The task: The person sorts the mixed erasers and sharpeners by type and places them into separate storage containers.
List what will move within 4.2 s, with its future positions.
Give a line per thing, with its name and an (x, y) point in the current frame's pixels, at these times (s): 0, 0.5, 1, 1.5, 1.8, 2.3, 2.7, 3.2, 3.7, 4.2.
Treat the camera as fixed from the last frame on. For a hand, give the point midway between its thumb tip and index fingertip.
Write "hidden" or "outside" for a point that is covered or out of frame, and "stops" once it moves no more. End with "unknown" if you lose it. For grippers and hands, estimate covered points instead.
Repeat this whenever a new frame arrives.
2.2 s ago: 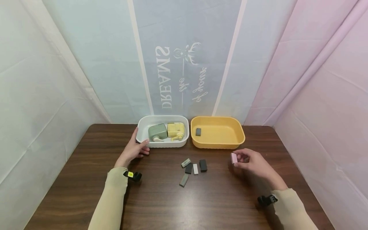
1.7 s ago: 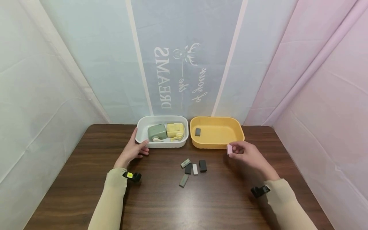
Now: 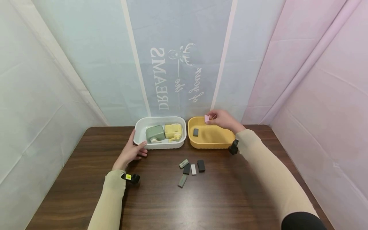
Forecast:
pink eraser: (207, 118) (206, 115) (202, 120) (202, 127) (202, 129) stops
right hand: (209, 120) (208, 117) (205, 122) (204, 128) (205, 128) (207, 126) (207, 123) (205, 125) (205, 136) (207, 151)

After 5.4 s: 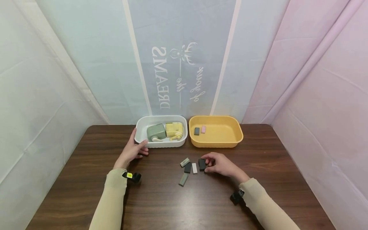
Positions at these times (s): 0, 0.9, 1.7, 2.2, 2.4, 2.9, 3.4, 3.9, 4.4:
black eraser: (202, 164) (207, 155) (214, 142) (215, 135) (215, 133) (213, 125) (212, 121) (212, 117) (215, 122)
right hand: (206, 166) (210, 157) (217, 145) (220, 137) (220, 135) (216, 126) (215, 122) (216, 118) (219, 123)

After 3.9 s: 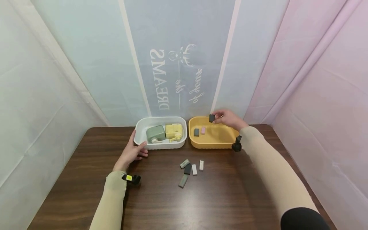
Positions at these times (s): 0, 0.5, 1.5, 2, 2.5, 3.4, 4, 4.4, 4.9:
black eraser: (212, 118) (214, 123) (210, 132) stops
right hand: (216, 119) (219, 124) (214, 129) (211, 126) (212, 130) (208, 157) (206, 165) (204, 168) (205, 169)

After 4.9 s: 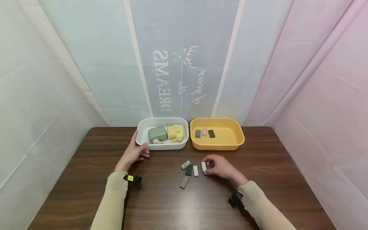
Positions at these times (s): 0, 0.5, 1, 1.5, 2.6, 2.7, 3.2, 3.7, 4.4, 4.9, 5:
white eraser: (204, 166) (207, 164) (213, 157) (218, 150) (222, 132) (223, 130) (225, 123) (225, 116) (221, 124) (219, 130) (219, 131)
right hand: (206, 170) (210, 167) (216, 160) (220, 152) (225, 134) (226, 133) (228, 125) (228, 118) (225, 126) (222, 131) (222, 132)

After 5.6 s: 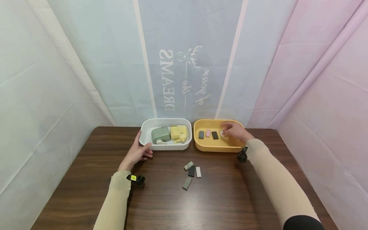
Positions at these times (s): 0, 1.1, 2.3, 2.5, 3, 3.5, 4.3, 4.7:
white eraser: (198, 172) (198, 172) (198, 171) (198, 171) (198, 172) (199, 170) (210, 156) (214, 147)
right hand: (225, 130) (213, 140) (201, 172) (201, 173) (201, 174) (202, 172) (213, 158) (217, 149)

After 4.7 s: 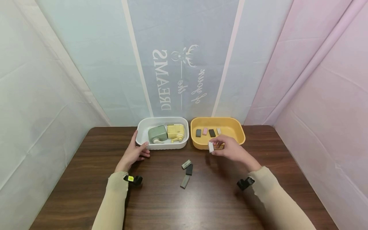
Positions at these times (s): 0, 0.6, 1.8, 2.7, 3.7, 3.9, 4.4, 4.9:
white eraser: (211, 147) (216, 134) (218, 119) (215, 131) stops
right hand: (214, 149) (219, 136) (221, 120) (218, 131) (217, 131) (213, 133) (203, 147) (197, 161)

